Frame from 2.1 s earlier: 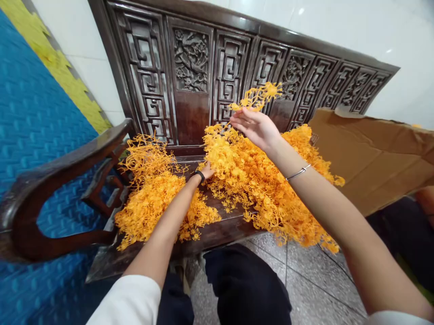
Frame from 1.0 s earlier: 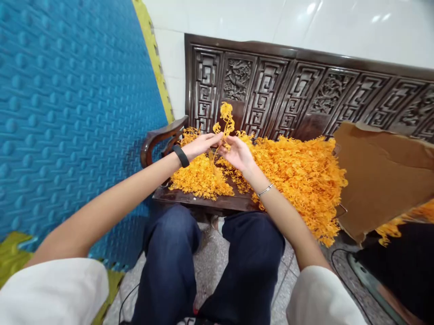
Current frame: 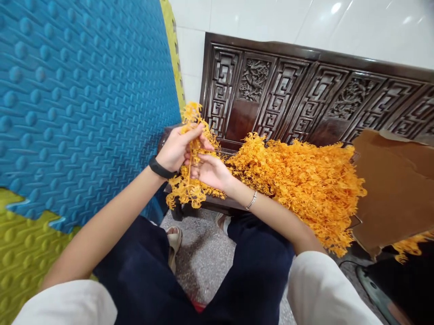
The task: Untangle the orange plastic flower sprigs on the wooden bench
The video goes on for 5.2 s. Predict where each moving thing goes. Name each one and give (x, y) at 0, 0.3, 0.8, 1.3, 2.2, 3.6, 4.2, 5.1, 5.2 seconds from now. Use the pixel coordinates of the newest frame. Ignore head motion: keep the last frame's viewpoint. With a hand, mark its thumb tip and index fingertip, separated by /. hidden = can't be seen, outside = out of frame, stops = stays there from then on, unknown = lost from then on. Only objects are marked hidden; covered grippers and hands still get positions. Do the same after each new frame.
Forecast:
orange plastic flower sprig: (190, 161) (172, 166) (187, 179) (185, 178) (184, 183) (182, 181) (183, 182) (187, 185) (187, 185)
left hand: (207, 126)/(203, 139) (194, 133)/(188, 143) (202, 156)/(199, 159) (204, 160)/(200, 164) (201, 164)/(197, 168) (196, 163)/(190, 165) (199, 170)/(198, 169) (201, 162)/(196, 169) (201, 159)/(196, 167)
right hand: (197, 156)/(194, 157) (194, 170)/(182, 165) (209, 152)/(208, 151) (203, 156)/(206, 153) (200, 161)/(202, 162) (222, 152)/(222, 152) (206, 158)/(202, 155) (197, 157)/(200, 160) (196, 155)/(200, 158)

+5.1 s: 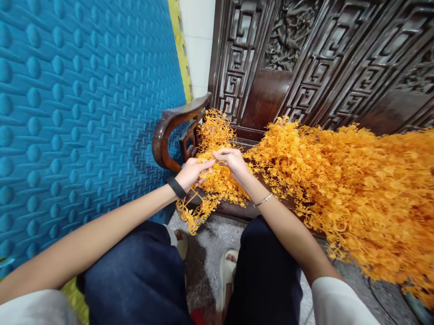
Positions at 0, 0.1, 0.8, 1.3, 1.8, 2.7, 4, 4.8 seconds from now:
orange plastic flower sprig: (197, 194) (197, 194) (194, 198) (201, 198) (198, 195) (196, 190) (193, 195) (189, 189)
left hand: (217, 161)/(210, 170) (217, 157)/(209, 168) (221, 178)/(216, 172) (224, 176)/(221, 171) (221, 181)/(211, 179) (210, 163)/(212, 174) (209, 165)/(210, 170) (205, 167)/(204, 168)
right hand: (211, 153)/(215, 157) (210, 150)/(215, 154) (225, 146)/(226, 145) (225, 150)/(226, 152) (210, 178)/(207, 168) (210, 159)/(214, 161) (230, 147)/(229, 144) (225, 153)/(225, 148)

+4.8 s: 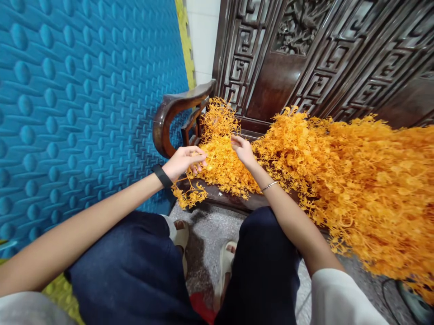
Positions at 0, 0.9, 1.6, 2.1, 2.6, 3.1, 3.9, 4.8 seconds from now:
orange plastic flower sprig: (191, 179) (193, 182) (198, 186) (193, 182) (195, 178) (195, 178) (189, 180) (185, 183)
left hand: (208, 157)/(207, 158) (214, 149)/(209, 162) (218, 149)/(216, 164) (203, 149)/(208, 155) (197, 135)/(200, 146) (198, 138)/(203, 147) (201, 145)/(204, 155) (203, 150)/(202, 162)
right hand: (228, 143)/(228, 139) (212, 147)/(217, 149) unknown

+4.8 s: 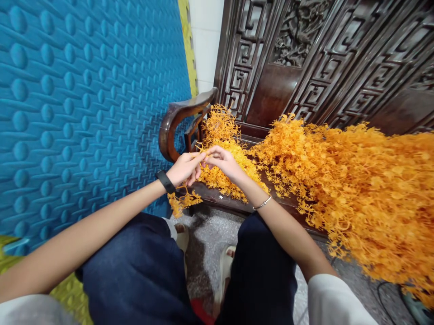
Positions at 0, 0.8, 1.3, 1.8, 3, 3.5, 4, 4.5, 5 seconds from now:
orange plastic flower sprig: (187, 185) (184, 180) (202, 180) (206, 183) hidden (198, 181) (197, 177) (188, 178) (186, 179)
left hand: (205, 154)/(204, 165) (196, 147)/(199, 164) (214, 144)/(225, 146) (216, 153)/(213, 147) unknown
right hand: (206, 158)/(208, 155) (244, 145)/(244, 144) (222, 162)/(219, 159) (208, 167)/(211, 166) (236, 135)/(238, 138) (236, 144)/(237, 141) (220, 151)/(220, 152) (204, 181)/(203, 179) (197, 181)/(202, 180)

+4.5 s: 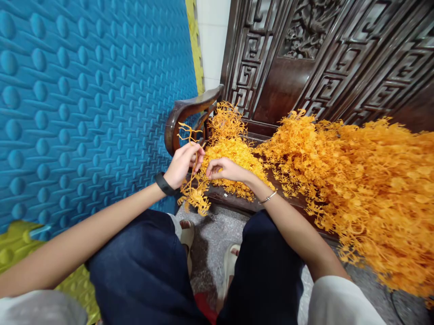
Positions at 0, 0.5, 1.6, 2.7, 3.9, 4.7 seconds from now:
orange plastic flower sprig: (193, 175) (190, 176) (200, 184) (196, 182) (189, 177) (185, 189)
left hand: (200, 145)/(202, 154) (203, 151)/(198, 155) (214, 159)/(208, 161) (211, 160)/(205, 164) (208, 158)/(202, 158) unknown
right hand: (209, 179)/(208, 176) (202, 178)/(207, 177) (210, 153)/(214, 152) (239, 141)/(243, 140) (205, 164)/(204, 163) (216, 150)/(217, 150)

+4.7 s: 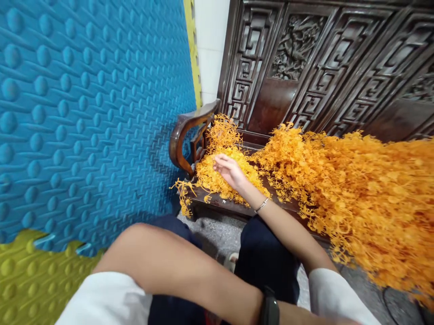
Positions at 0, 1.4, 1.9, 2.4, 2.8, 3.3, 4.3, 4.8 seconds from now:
orange plastic flower sprig: (188, 194) (188, 194) (188, 194) (188, 194) (198, 191) (195, 192) (194, 202) (191, 200)
right hand: (216, 159)/(217, 159) (214, 163)/(215, 163) (212, 163)/(213, 163) (229, 149)/(229, 150) (224, 155)/(224, 156) (209, 168)/(211, 167) (237, 153)/(242, 152) (227, 154)/(225, 158)

